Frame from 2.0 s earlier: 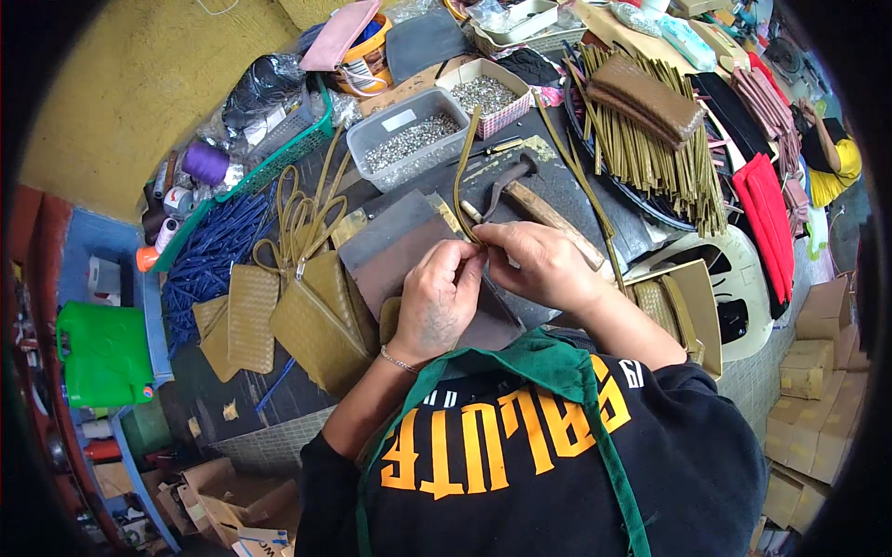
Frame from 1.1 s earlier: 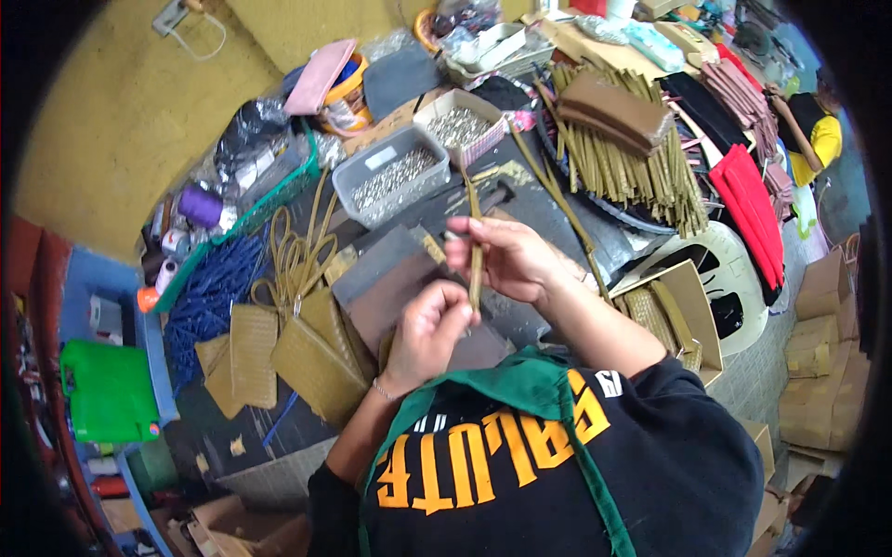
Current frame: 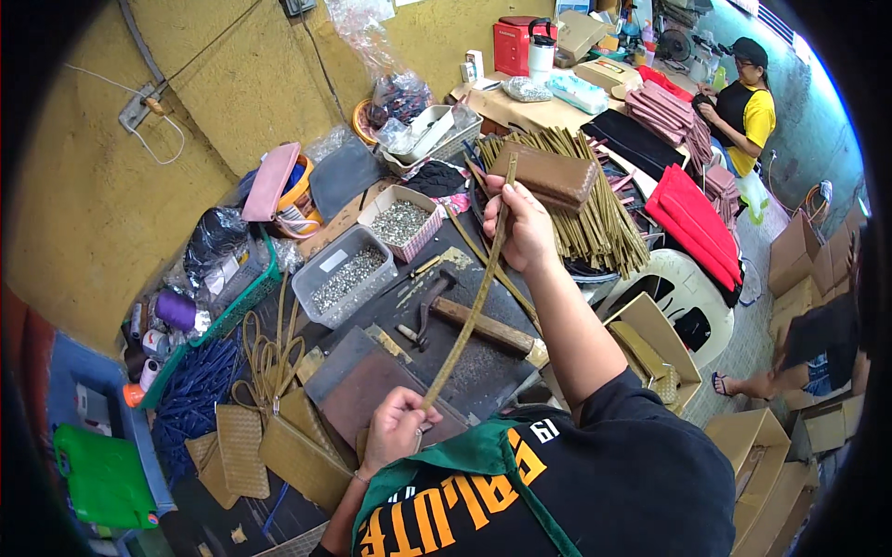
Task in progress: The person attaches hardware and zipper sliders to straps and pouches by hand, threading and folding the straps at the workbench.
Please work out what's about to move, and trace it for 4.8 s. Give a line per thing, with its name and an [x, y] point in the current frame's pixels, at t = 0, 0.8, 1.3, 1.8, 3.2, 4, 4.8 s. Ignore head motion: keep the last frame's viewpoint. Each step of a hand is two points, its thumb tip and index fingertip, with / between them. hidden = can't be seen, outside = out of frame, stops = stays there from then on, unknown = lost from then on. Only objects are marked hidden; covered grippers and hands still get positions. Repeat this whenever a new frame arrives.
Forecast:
olive leather strap: [482, 292] [405, 324] [408, 320] [402, 325] [388, 333] [383, 331] [347, 351]
olive woven zip pouch: [364, 443] [383, 470] [378, 469] [381, 471] [376, 492] [376, 491] [356, 500]
left hand: [419, 410]/[422, 407] [314, 394]/[315, 390] [314, 393]/[316, 389] [317, 392]/[318, 388] [368, 412]/[375, 407] [371, 414]/[381, 408] [325, 418]/[338, 419]
right hand: [508, 186]/[489, 181] [516, 232]/[513, 230] [520, 229]/[514, 228] [503, 236]/[492, 234] [381, 377]/[370, 358] [375, 385]/[364, 367] [336, 381]/[337, 382]

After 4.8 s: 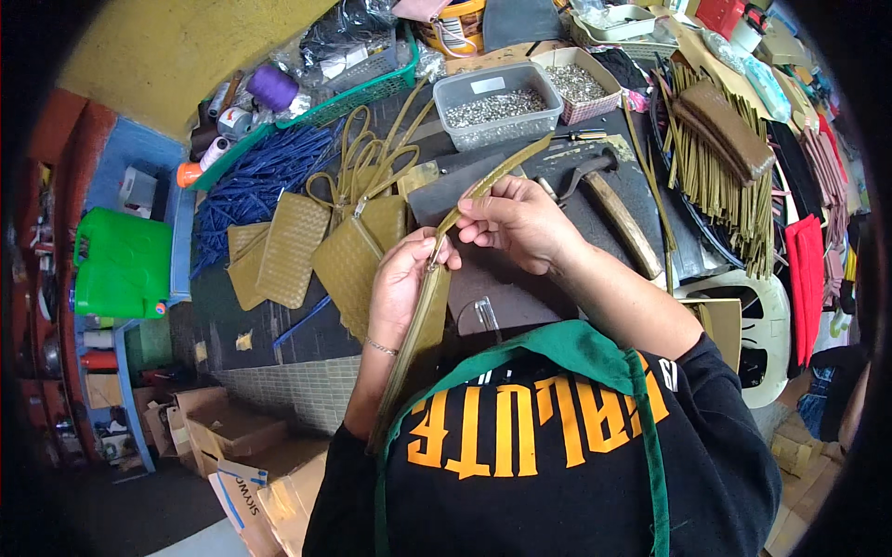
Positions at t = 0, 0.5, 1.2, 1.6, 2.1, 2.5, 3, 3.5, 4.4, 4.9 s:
olive leather strap: [495, 173] [514, 169] [520, 152] [587, 183] [529, 288] [536, 283] [420, 203] [379, 197] [417, 20] [479, 170]
olive woven zip pouch: [415, 351] [419, 347] [426, 356] [417, 367] [405, 382] [408, 378] [354, 151] [348, 229] [395, 276] [414, 361]
left hand: [427, 239]/[442, 247] [437, 242]/[447, 239] [459, 249]/[460, 245] [428, 260]/[423, 257] [364, 259]/[358, 252] [371, 258]/[365, 251] [271, 136]/[265, 129] [249, 125]/[250, 122] [348, 227]/[341, 227] [452, 246]/[454, 245]
right hand: [466, 201]/[464, 203] [473, 213]/[474, 205] [497, 191]/[488, 183] [621, 200]/[631, 198] [599, 326]/[579, 308] [606, 325]/[590, 302] [521, 273]/[492, 257] [484, 278]/[458, 264] outside [569, 84]/[573, 81]

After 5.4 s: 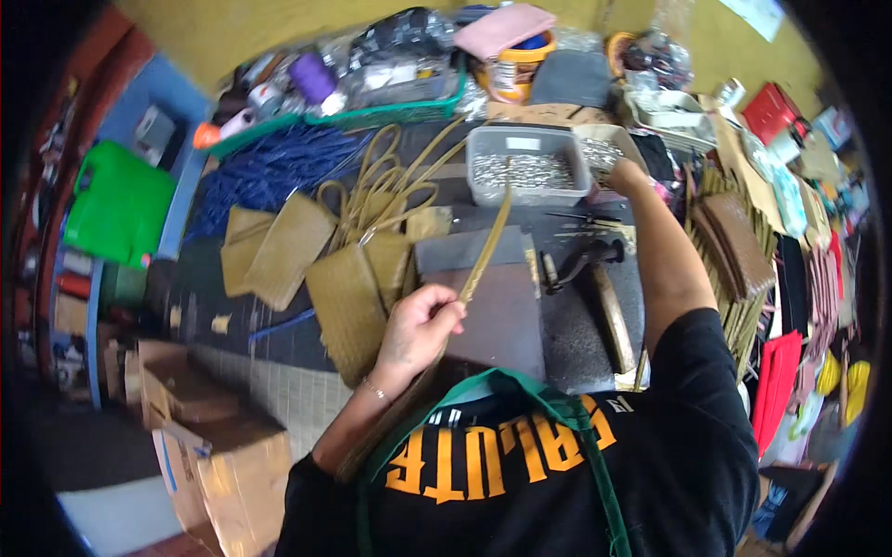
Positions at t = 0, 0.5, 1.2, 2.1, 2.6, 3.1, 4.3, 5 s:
olive leather strap: [492, 237] [472, 242] [488, 252] [516, 279] [585, 298] [658, 346] [643, 414] [644, 417]
olive woven zip pouch: [397, 418] [387, 420] [381, 427] [364, 459] [363, 479] [356, 476] [365, 467] [366, 466]
left hand: [459, 307]/[459, 308] [450, 300]/[454, 300] [459, 312]/[457, 306] [480, 355]/[472, 351] [499, 405]/[492, 396] [493, 396]/[486, 386] [457, 370]/[454, 365] [459, 377]/[451, 371]
right hand: [606, 174]/[611, 174] [550, 215]/[542, 214] [472, 314]/[471, 308] [508, 238]/[511, 217] [588, 180]/[591, 164] [606, 227]/[584, 206] [491, 372]/[491, 356] [491, 377]/[491, 366]

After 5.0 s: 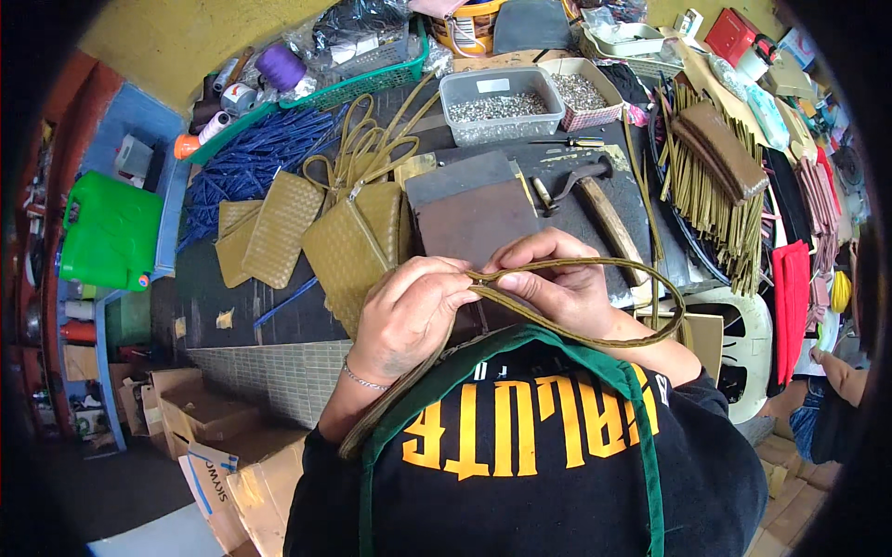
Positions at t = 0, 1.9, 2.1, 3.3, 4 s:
olive leather strap: [680, 299] [621, 388] [644, 314] [649, 321] [655, 346]
olive woven zip pouch: [383, 408] [363, 415] [364, 425] [365, 437] [366, 417]
small silver rivet cap: hidden hidden hidden [514, 84] [500, 183]
left hand: [473, 291]/[463, 281] [487, 300]/[482, 287] [481, 304]/[477, 291] [485, 303]/[485, 283] [482, 303]/[489, 287]
right hand: [507, 281]/[505, 268] [512, 316]/[501, 287] [544, 185]/[522, 159] [511, 92]/[514, 96] [515, 181]/[506, 182]

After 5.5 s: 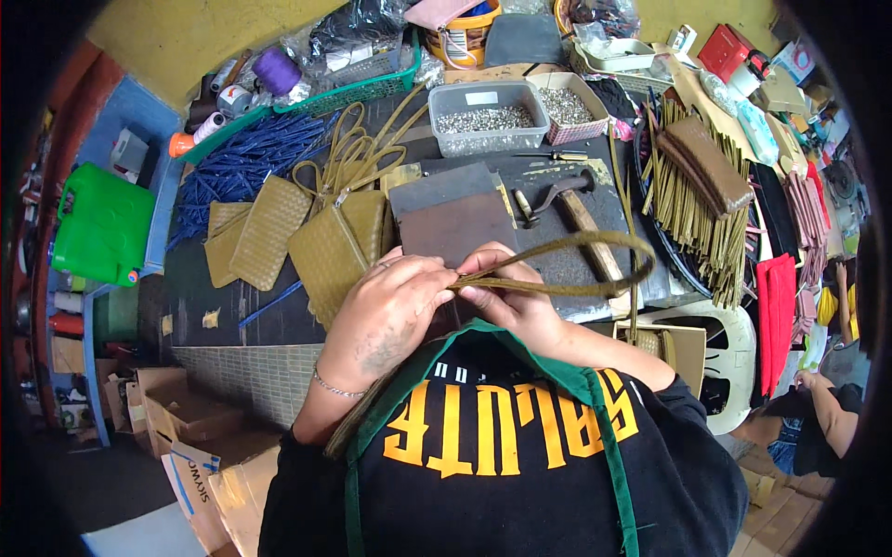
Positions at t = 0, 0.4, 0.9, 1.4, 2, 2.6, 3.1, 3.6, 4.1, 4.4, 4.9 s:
olive leather strap: [644, 253] [635, 209] [642, 194] [405, 162] [364, 166] hidden hidden hidden hidden hidden hidden
olive woven zip pouch: [355, 415] [348, 425] [341, 419] [275, 423] [366, 291] stops
olive woven zip pouch: [270, 231] [270, 231] [270, 231] [270, 231] [283, 214] [400, 194] [516, 240] [436, 321] [413, 349] [401, 365] [373, 357]
left hand: [452, 300]/[446, 272] [471, 296]/[452, 261] [469, 294]/[465, 281] [354, 256]/[356, 249] [267, 218]/[252, 217] [363, 144]/[373, 90] [506, 212]/[538, 163] [426, 333]/[437, 293] [496, 291]/[533, 270] [495, 308]/[522, 280] [442, 269]/[464, 281]
right hand: [462, 291]/[463, 275] [461, 277]/[461, 264] [478, 292]/[474, 270] [432, 269]/[416, 221] [571, 297]/[566, 269] [506, 206]/[502, 159] [588, 214]/[587, 167] [486, 278]/[492, 255] [509, 285]/[510, 256] [506, 300]/[504, 275] [523, 295]/[521, 267]

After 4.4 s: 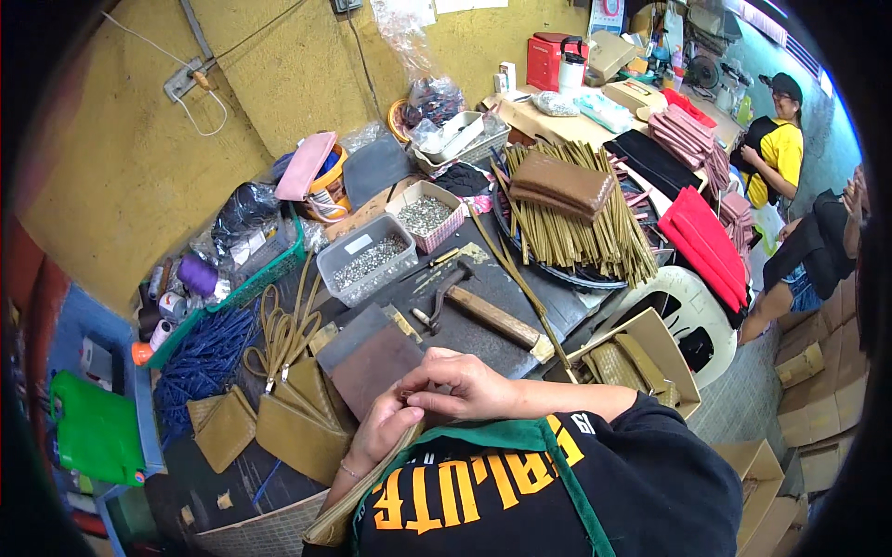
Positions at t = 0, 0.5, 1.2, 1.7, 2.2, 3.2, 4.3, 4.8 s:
olive woven zip pouch: [369, 478] [349, 480] [335, 494] [310, 478] [317, 479] [333, 489] [330, 518] [325, 514]
left hand: [416, 410]/[434, 380] [367, 400]/[389, 401] [348, 401]/[367, 413] [284, 388]/[311, 402] [295, 394]/[321, 409] [329, 399]/[351, 413] [338, 428]/[359, 439] [323, 429]/[344, 440]
right hand: [417, 402]/[406, 386] [426, 393]/[415, 374] [631, 213]/[534, 173] unknown

